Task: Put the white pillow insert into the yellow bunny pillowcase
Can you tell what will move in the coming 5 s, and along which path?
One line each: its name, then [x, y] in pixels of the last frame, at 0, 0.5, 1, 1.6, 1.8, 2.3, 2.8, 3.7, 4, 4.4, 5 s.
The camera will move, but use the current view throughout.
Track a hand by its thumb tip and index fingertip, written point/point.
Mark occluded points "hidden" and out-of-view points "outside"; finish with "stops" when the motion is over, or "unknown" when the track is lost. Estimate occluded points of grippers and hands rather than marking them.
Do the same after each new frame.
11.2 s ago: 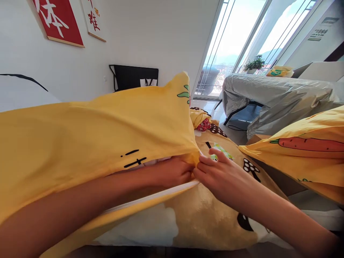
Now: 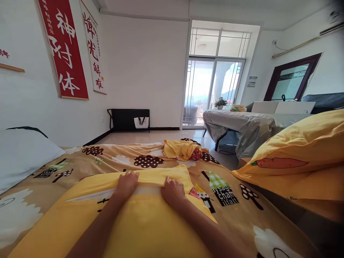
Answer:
yellow bunny pillowcase: [137, 215] [130, 216] [120, 216] [111, 230] [110, 232] [109, 232] [110, 232] [111, 234] [108, 233] [112, 231] [112, 236]
white pillow insert: [142, 190] [131, 189] [121, 193] [123, 193] [122, 193] [122, 193] [122, 194] [122, 195] [121, 193] [125, 191] [126, 192]
left hand: [133, 179]/[136, 180] [112, 187]/[117, 188] [157, 195]/[162, 185] [166, 180]/[165, 179] [165, 179]/[167, 171] [167, 177]/[169, 172] [165, 171]/[165, 165] [165, 176]/[167, 168] [167, 172]/[169, 164] [167, 168]/[167, 162] [170, 177]/[172, 173]
right hand: [166, 187]/[166, 184] [163, 174]/[159, 173] [161, 172]/[157, 169] [167, 169]/[162, 165] [166, 170]/[160, 167] [168, 167]/[165, 168] [168, 168]/[163, 165] [168, 165]/[165, 161] [168, 165]/[165, 161] [166, 167]/[164, 163] [170, 164]/[166, 161]

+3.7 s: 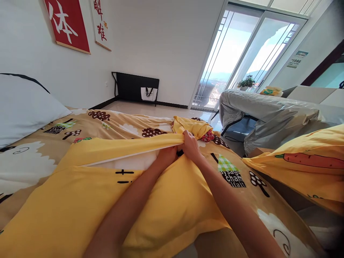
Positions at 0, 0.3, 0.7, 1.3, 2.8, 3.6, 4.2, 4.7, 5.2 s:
left hand: [179, 152]/[182, 144] [183, 149]/[185, 140] [182, 144]/[182, 138] [184, 154]/[186, 150] [188, 155]/[192, 152] [188, 152]/[189, 143] [187, 147]/[190, 140] [186, 147]/[187, 139] [188, 147]/[190, 141]
right hand: [185, 142]/[181, 137] [184, 142]/[182, 137] [182, 143]/[180, 139] [187, 141]/[182, 137] [192, 145]/[188, 144] [192, 146]/[185, 142] [194, 148]/[185, 143] [188, 148]/[182, 140] [190, 152]/[187, 140]

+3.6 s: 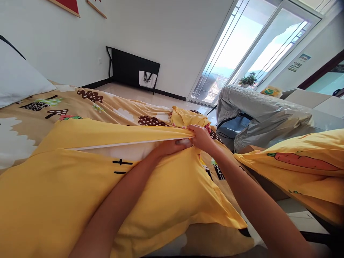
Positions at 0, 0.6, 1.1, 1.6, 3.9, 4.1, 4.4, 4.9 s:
yellow bunny pillowcase: [118, 185] [118, 184] [118, 185] [118, 185] [122, 184] [119, 183] [125, 180] [138, 180]
white pillow insert: [129, 152] [129, 152] [129, 152] [127, 154] hidden [123, 155] [110, 157] hidden
right hand: [193, 138]/[186, 133] [194, 140]/[186, 134] [189, 139]/[183, 131] [190, 143]/[188, 131] [188, 141]/[187, 138] [193, 135]/[192, 135] [204, 126]/[203, 127] [233, 116]/[225, 118]

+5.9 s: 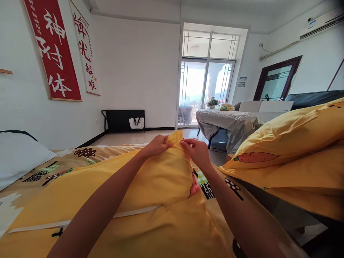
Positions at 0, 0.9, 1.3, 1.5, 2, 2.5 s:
yellow bunny pillowcase: [126, 209] [125, 208] [128, 206] [129, 206] [131, 204] [132, 204]
left hand: [174, 145]/[169, 146] [174, 142]/[163, 146] [179, 141]/[176, 143] [180, 141]/[178, 142] [178, 143]/[175, 144] [173, 146]/[166, 141]
right hand: [182, 140]/[182, 142] [179, 140]/[179, 141] [183, 144]/[184, 143] [178, 151]/[178, 154] [186, 142]/[183, 146] [178, 143]/[178, 141]

